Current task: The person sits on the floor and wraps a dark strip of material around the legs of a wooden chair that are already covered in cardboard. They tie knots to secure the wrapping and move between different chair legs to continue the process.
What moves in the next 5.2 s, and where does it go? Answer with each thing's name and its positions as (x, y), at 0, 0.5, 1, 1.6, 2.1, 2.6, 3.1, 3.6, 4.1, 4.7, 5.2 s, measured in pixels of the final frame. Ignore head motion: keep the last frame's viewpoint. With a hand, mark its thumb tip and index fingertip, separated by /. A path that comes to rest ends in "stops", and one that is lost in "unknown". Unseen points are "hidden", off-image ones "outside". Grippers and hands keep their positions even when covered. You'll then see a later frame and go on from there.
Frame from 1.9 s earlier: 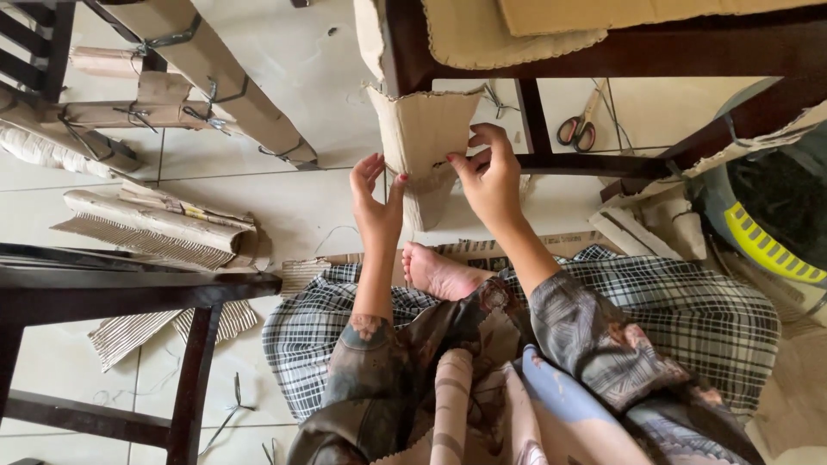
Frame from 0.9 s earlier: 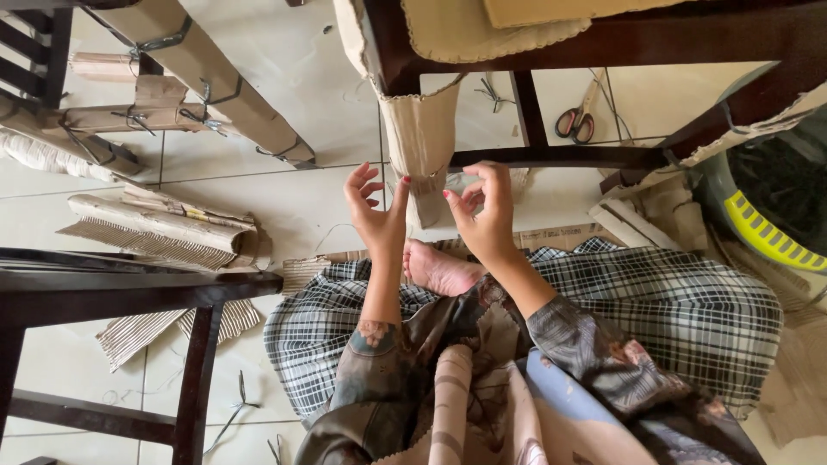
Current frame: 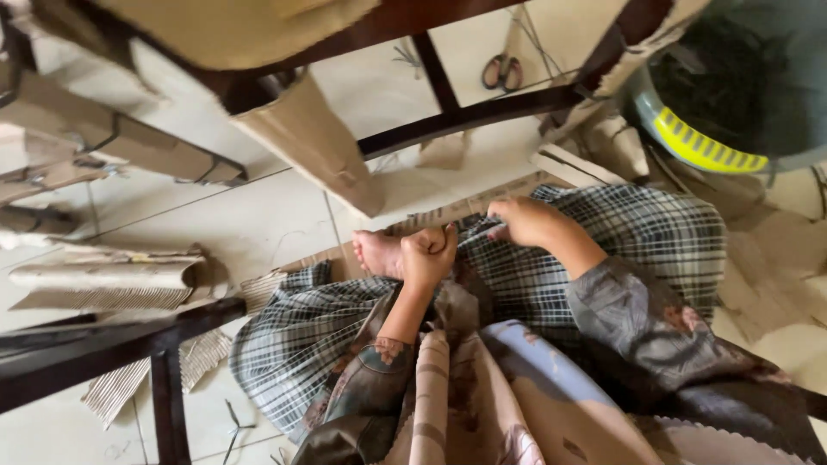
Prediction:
bunch of dark strips: hidden hidden hidden (723, 18) outside (582, 115) (413, 200) (328, 260) stops
dark tying strip: hidden hidden hidden hidden hidden hidden (382, 212) (367, 225) (359, 197) (390, 161) (329, 77)
left hand: (447, 223)/(432, 257) (464, 233)/(459, 237) (667, 200)/(681, 195) (713, 156)/(728, 152) (725, 135)/(708, 100) (537, 200)/(538, 188) (372, 219)/(377, 215) (370, 221)/(367, 217) (311, 208)/(308, 206) (300, 211)/(299, 207) (264, 181)/(225, 158)
right hand: (491, 234)/(491, 221) (562, 184)/(563, 169) (719, 122)/(720, 108) (643, 104)/(635, 82) (673, 118)/(676, 111) (519, 188)/(521, 190) (439, 205)/(431, 199) (380, 224)/(374, 220) (415, 191)/(408, 189) (490, 115)/(484, 115) (369, 77)/(357, 78)

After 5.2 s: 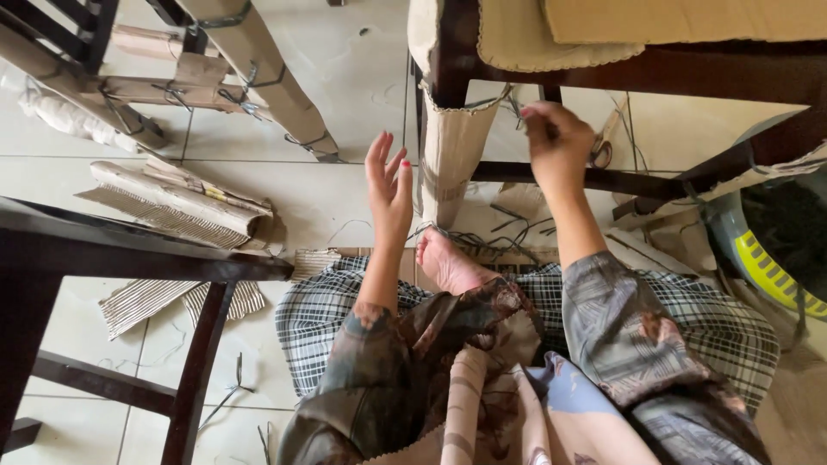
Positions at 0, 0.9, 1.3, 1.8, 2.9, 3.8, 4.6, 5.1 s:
dark tying strip: (498, 99) (483, 126) (432, 141) (447, 141) (437, 131) (438, 142) (428, 137) (404, 113)
left hand: (403, 163)/(381, 133) (402, 169)/(399, 163) (436, 172)/(433, 170) (444, 149)/(449, 152) (431, 131)/(422, 117) (418, 153)/(421, 154) (413, 165)/(402, 135) (412, 110)/(420, 118)
right hand: (530, 111)/(521, 109) (499, 161)/(495, 153) (473, 163)/(439, 139) (452, 172)/(454, 153) (454, 147)/(446, 148) (459, 141)/(467, 147) (464, 133)/(466, 144) (447, 133)/(455, 147)

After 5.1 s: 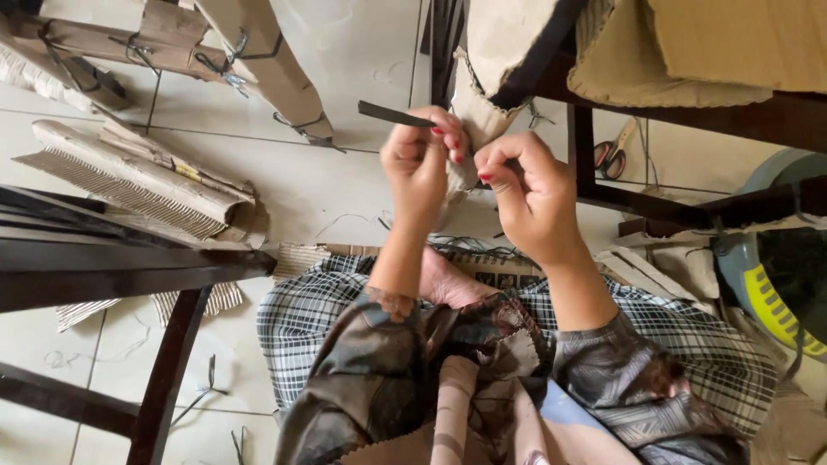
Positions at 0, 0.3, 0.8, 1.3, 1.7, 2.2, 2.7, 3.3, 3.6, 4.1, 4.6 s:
dark tying strip: (433, 125) (457, 130) (462, 141) (473, 153) (461, 148) (464, 144) (471, 153) (468, 155) (469, 152) (469, 149) (479, 149)
left hand: (441, 119)/(449, 130) (426, 94)/(440, 106) (452, 143)/(459, 148) (468, 152)/(467, 157) (465, 154)/(468, 153) (455, 174)/(475, 135) (468, 163)/(428, 125) (460, 164)/(432, 140) (462, 167)/(431, 148) (437, 150)/(415, 154) (442, 197)/(413, 181)
right hand: (485, 158)/(491, 174) (491, 145)/(498, 156) (493, 140)/(500, 151) (458, 165)/(464, 170) (478, 149)/(481, 154) (472, 153)/(474, 153) (477, 158)/(473, 153) (468, 163)/(473, 157) (472, 161)/(474, 154) (492, 145)/(492, 156) (502, 228)/(506, 214)

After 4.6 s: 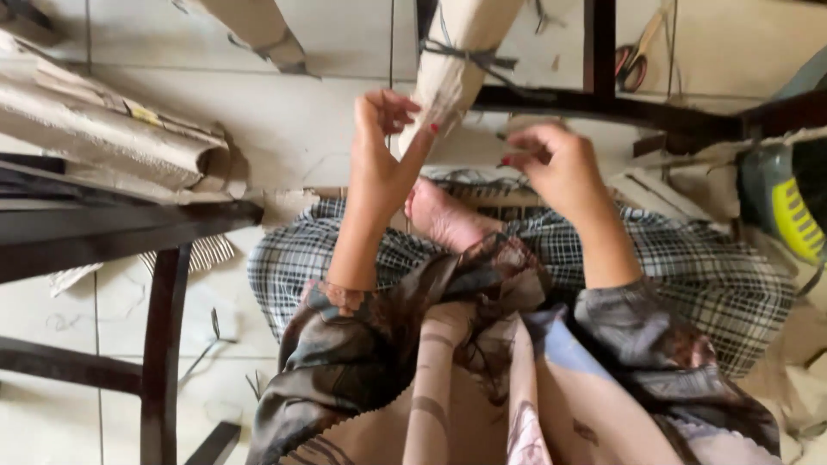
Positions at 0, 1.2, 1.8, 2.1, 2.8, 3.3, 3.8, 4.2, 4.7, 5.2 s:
dark tying strip: hidden (452, 179) (485, 153) (561, 102) outside (539, 56) (621, 93) (555, 97) (573, 7) (518, 52)
left hand: (433, 123)/(397, 105) (451, 193)/(459, 170) (427, 143)/(432, 147) (388, 127)/(400, 142) (395, 134)/(413, 130) (410, 171)/(418, 150) (349, 98)/(353, 81) (360, 87)/(363, 70) (367, 96)/(370, 79) (379, 93)/(376, 70)
right hand: (504, 156)/(509, 140) (459, 182)/(461, 177) (551, 154)/(547, 154) (659, 116)/(647, 115) (627, 26)/(617, 32) (595, 53)/(577, 40) (626, 79)/(609, 94) (610, 110)/(597, 109) (618, 57)/(602, 54) (532, 48)/(521, 50)

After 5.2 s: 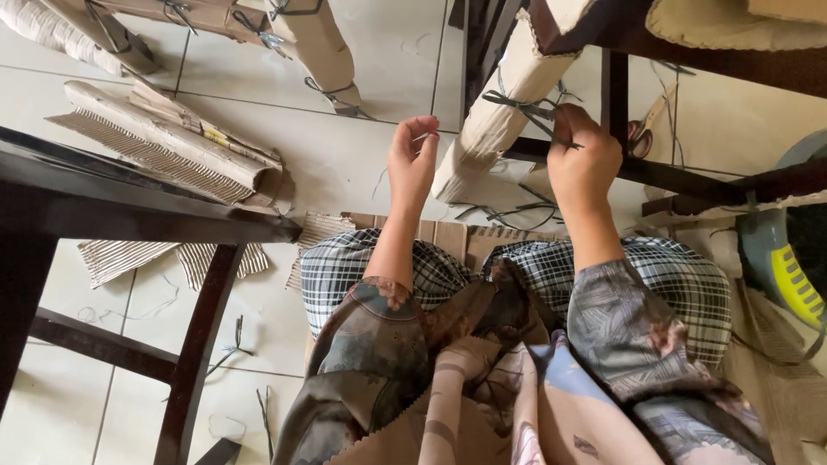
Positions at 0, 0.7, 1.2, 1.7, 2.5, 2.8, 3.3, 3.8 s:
dark tying strip: (553, 116) (520, 134) (447, 118) (505, 163) (512, 172) (508, 158) (479, 152) (489, 152)
left hand: (432, 138)/(432, 119) (437, 123)/(427, 100) (397, 109)/(406, 99) (447, 194)/(452, 196) (501, 178)/(506, 178) (498, 170)/(505, 168) (491, 176)/(488, 171) (483, 154)/(487, 151)
right hand: (565, 114)/(556, 115) (542, 121)/(529, 123) (518, 138)/(518, 146) (518, 188)/(512, 174) (468, 211)/(463, 207) (528, 170)/(518, 156) (501, 162)/(482, 153) (502, 173)/(494, 160)

